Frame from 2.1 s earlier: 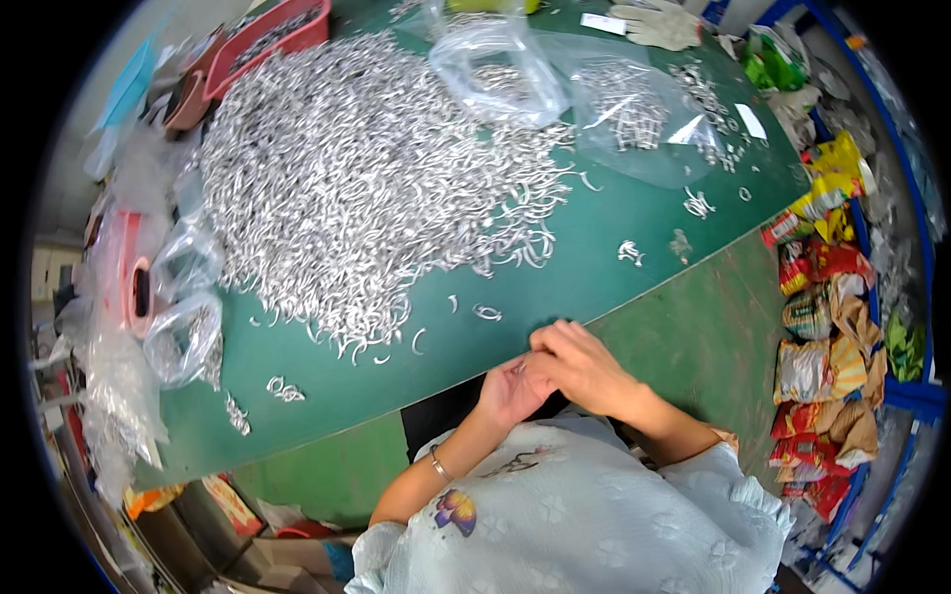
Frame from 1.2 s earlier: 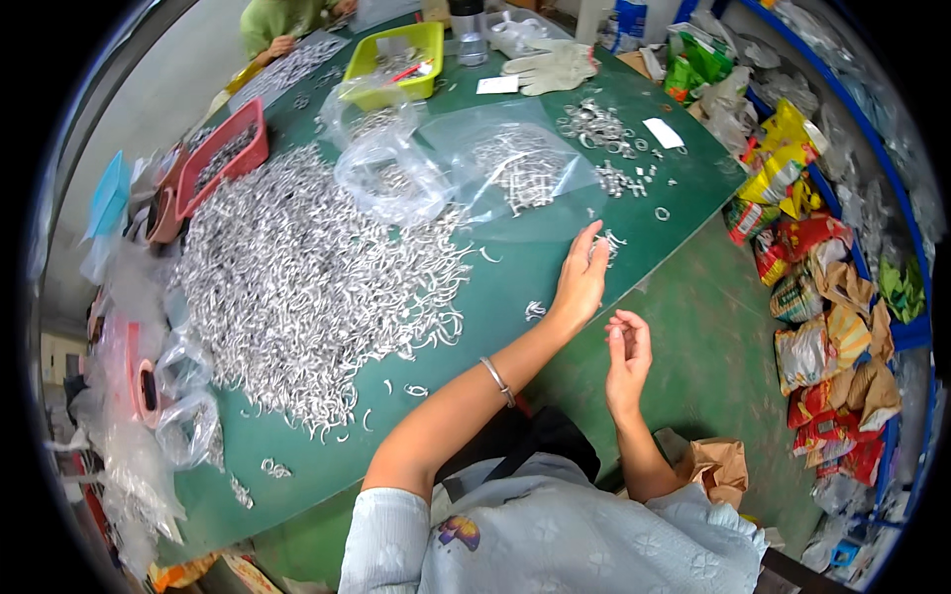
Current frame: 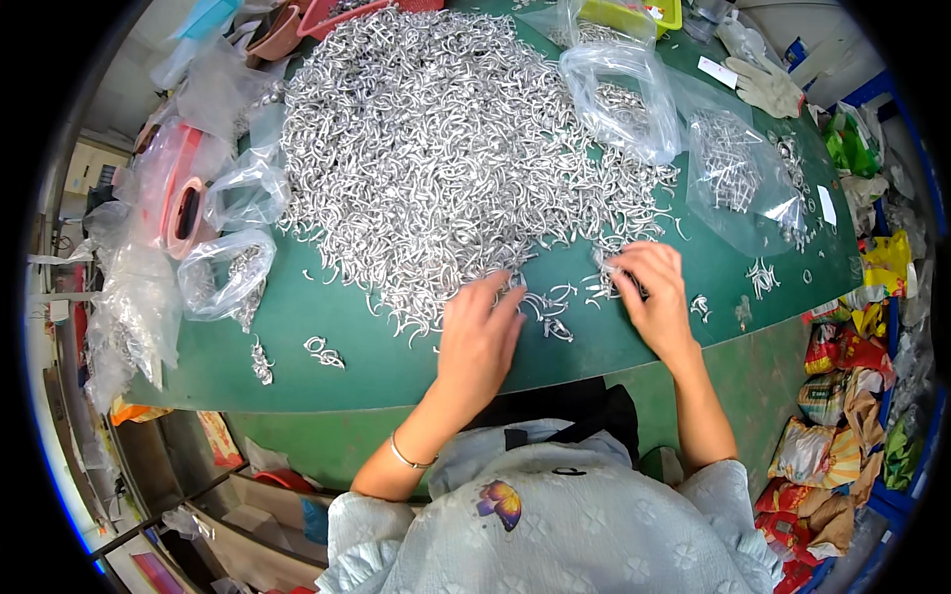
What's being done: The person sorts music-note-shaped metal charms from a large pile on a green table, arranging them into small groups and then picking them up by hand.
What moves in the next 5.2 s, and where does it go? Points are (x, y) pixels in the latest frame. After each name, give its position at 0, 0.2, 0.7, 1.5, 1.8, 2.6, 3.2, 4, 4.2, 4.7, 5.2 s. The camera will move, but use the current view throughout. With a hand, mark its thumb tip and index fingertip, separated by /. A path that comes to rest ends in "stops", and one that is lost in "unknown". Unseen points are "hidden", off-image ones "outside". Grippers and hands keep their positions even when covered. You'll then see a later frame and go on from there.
curved silver charm: hidden hidden hidden (504, 327) (394, 343) (557, 355) stops
left hand: (514, 318)/(520, 294) (512, 325)/(518, 310) (519, 331)/(523, 317) (490, 342)/(494, 324) (396, 348)/(394, 336) (550, 366)/(556, 350) (548, 345)/(550, 321) (537, 328)/(539, 307) (532, 325)/(532, 306) (538, 326)/(540, 309) (531, 335)/(533, 316)
right hand: (617, 276)/(616, 263) (634, 266)/(638, 254) (588, 296)/(591, 286) (583, 296)/(585, 287) (590, 291)/(593, 286) (602, 324)/(600, 309) (600, 343)/(597, 332) (579, 313)/(583, 294) (577, 307)/(576, 294) (575, 309)/(577, 302) (644, 293)/(630, 291)

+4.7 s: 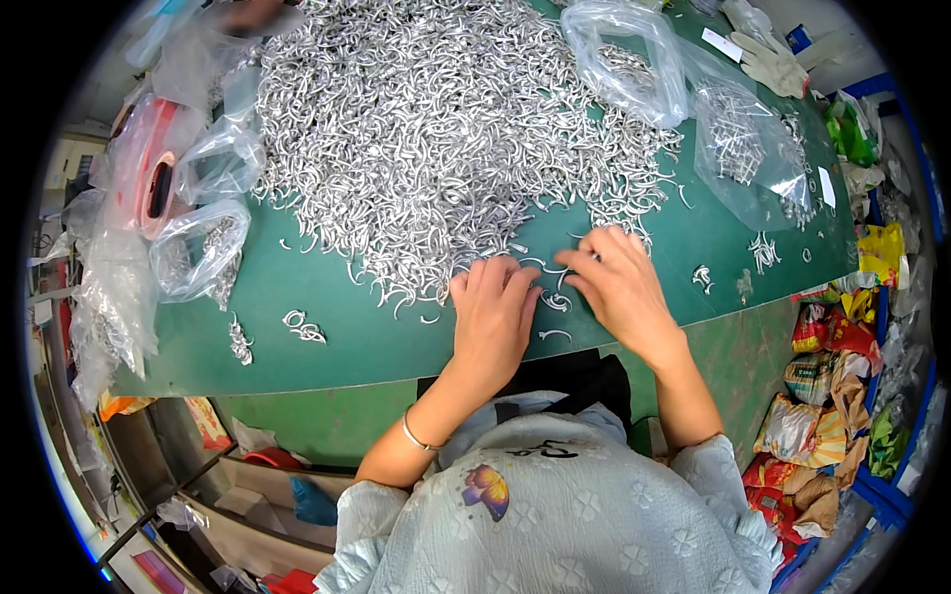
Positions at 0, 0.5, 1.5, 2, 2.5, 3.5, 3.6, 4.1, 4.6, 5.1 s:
handful of silver charms: hidden hidden hidden hidden hidden (489, 298) (487, 310) (493, 353) hidden hidden
few silver charms: hidden (646, 268) (606, 258) (755, 255) stops
left hand: (534, 294)/(536, 275) (526, 304)/(529, 283) (516, 310)/(517, 289) (521, 312)/(527, 290) (540, 312)/(538, 301) (478, 299)/(502, 284) (482, 304)/(502, 283) (498, 315)/(520, 312) (494, 307)/(489, 286) (502, 272)/(494, 266)
right hand: (573, 276)/(576, 268) (651, 261)/(635, 258) (608, 261)/(616, 254) (748, 256)/(758, 238) (568, 308)/(567, 290) (543, 273)/(542, 257) (546, 267)/(548, 257) (513, 260)/(516, 249) (527, 255)/(531, 246) (637, 256)/(641, 249)

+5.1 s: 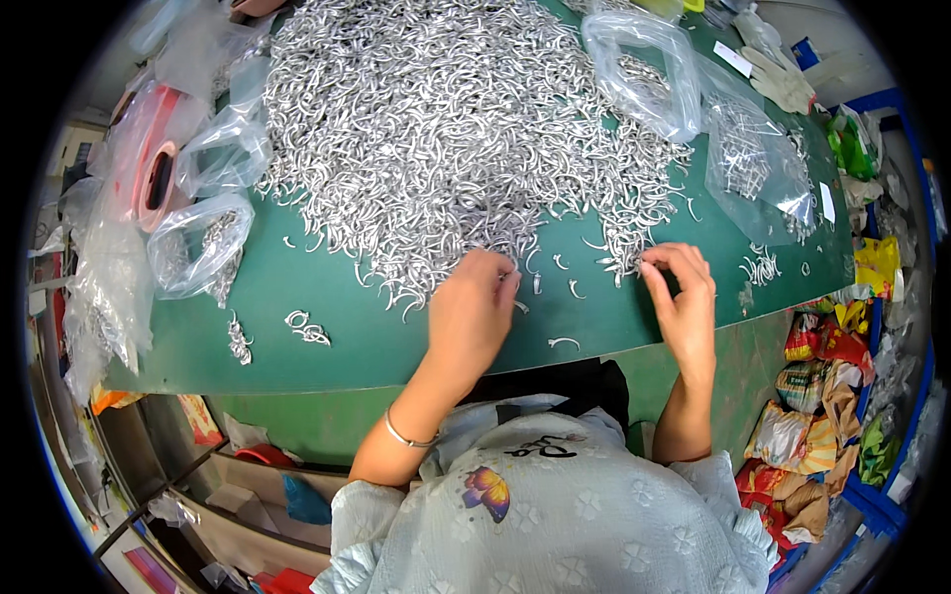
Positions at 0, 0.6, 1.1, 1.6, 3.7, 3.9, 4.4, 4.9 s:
handful of silver charms: hidden hidden (524, 275) (554, 308) (516, 311) (513, 313) (511, 317) (515, 323)
left hand: (512, 278)/(505, 272) (533, 269)/(525, 261) (524, 268)/(538, 247) (568, 270)/(595, 282) (526, 284)/(544, 270) (523, 287)/(541, 271) (519, 289)/(536, 275) (522, 298)/(540, 284)
right hand: (645, 267)/(650, 260) (671, 270)/(676, 263) (643, 257)/(653, 252) (654, 253)/(659, 247) (650, 214)/(639, 216) (599, 241)/(606, 244) (663, 225)/(642, 217) (690, 209)/(681, 229)

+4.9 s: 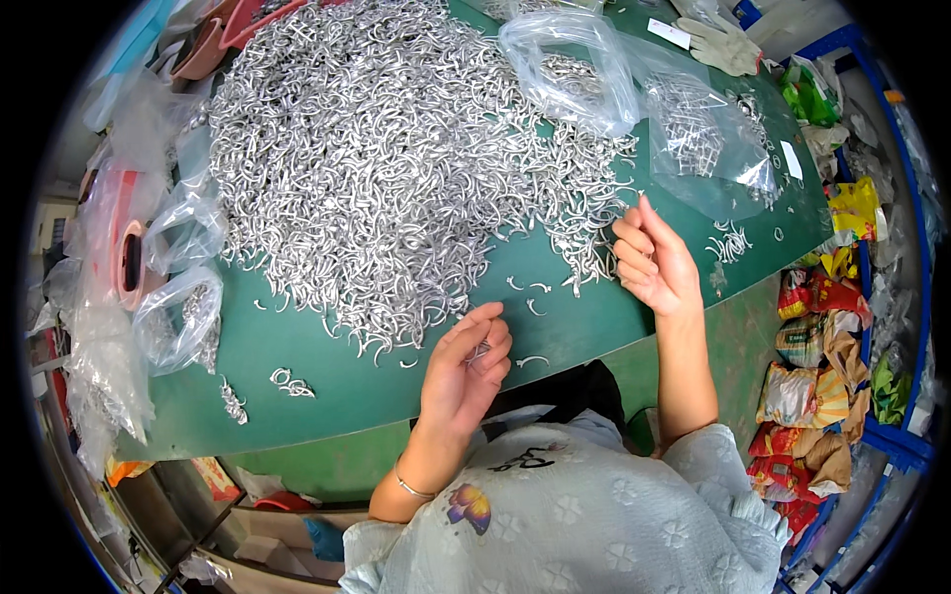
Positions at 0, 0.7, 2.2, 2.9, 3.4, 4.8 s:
handful of silver charms: (480, 350) (483, 354) (500, 356) (496, 344) (497, 350) (488, 357)
bunch of silver charms: (600, 244) (601, 236) hidden hidden (648, 266) (650, 292)
left hand: (482, 325)/(498, 307) (485, 325)/(501, 308) (503, 327)/(529, 304) (503, 326)/(515, 289) (501, 327)/(513, 295) (497, 331)/(511, 302)
right hand: (639, 203)/(631, 226) (569, 236)/(575, 235) (601, 277)/(589, 255) (593, 328)/(567, 292) (629, 249)/(630, 250) (625, 295)/(630, 286)

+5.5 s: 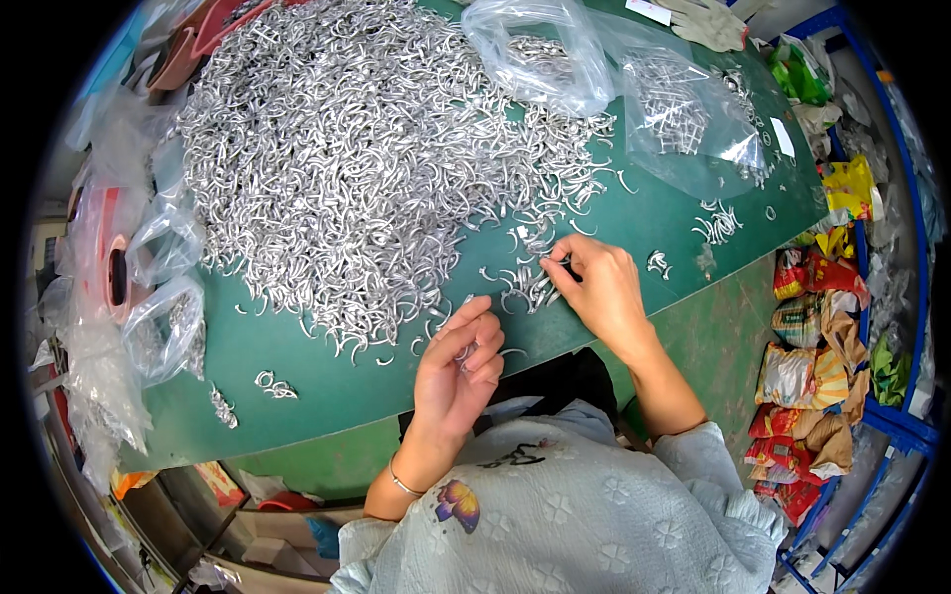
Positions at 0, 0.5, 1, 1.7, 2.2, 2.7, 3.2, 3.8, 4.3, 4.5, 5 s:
handful of silver charms: (465, 355) (460, 356) (457, 358) (456, 359) (456, 359) (455, 361) (452, 363) (448, 364) (447, 364) (447, 364) (438, 365)
bunch of silver charms: hidden hidden (611, 252) (613, 269) hidden hidden hidden hidden (607, 275) (607, 280) (679, 244)
right hand: (548, 263)/(559, 258) (546, 261)/(556, 253) (624, 220)/(624, 245) (576, 267)/(567, 267) (562, 278)/(580, 270) (565, 271)/(582, 270) (543, 280)/(553, 274) (526, 274)/(546, 273) (620, 234)/(607, 261) (608, 214)/(601, 249) (678, 220)/(675, 230)

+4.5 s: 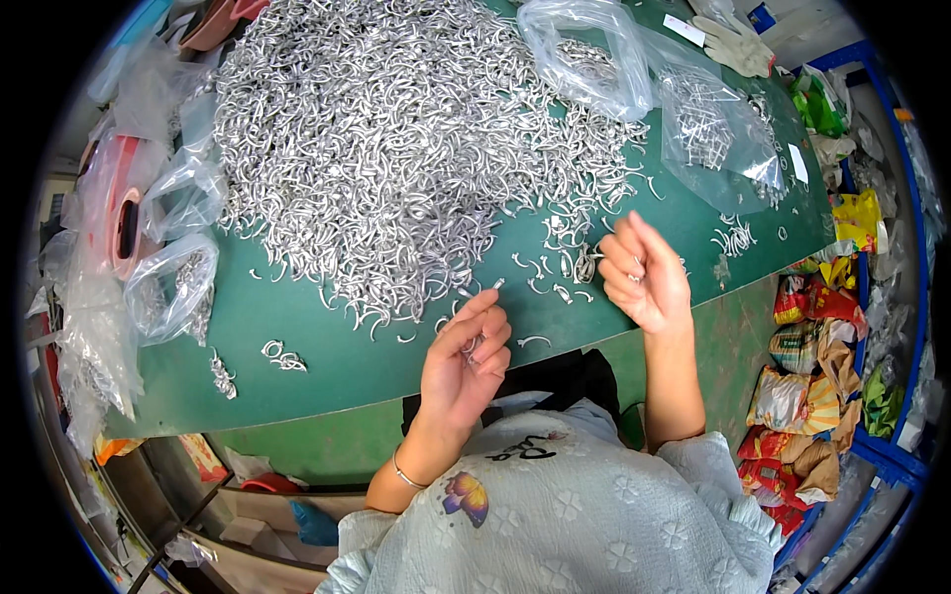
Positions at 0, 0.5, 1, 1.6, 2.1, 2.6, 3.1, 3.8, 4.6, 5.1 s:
handful of silver charms: (471, 346) (461, 347) (470, 355) (468, 354) (479, 343) (484, 322) (491, 299) (494, 284) (498, 268) (530, 283)
bunch of silver charms: (637, 276) (700, 252) (738, 237) stops
left hand: (478, 319)/(491, 289) (471, 318)/(483, 289) (474, 323)/(487, 294) (466, 316)/(492, 295) (435, 301)/(493, 273) (560, 290)/(553, 268) (509, 266)/(510, 272) (554, 248)/(557, 230) (502, 240)/(515, 243) (532, 234)/(562, 246)
right hand: (642, 214)/(634, 246) (701, 230)/(696, 239) (724, 221)/(729, 223) (576, 285)/(582, 273) (575, 283)/(578, 266) (611, 276)/(615, 266) (610, 276)/(616, 263) (592, 251)/(601, 248) (570, 239)/(574, 231) (589, 247)/(591, 234)

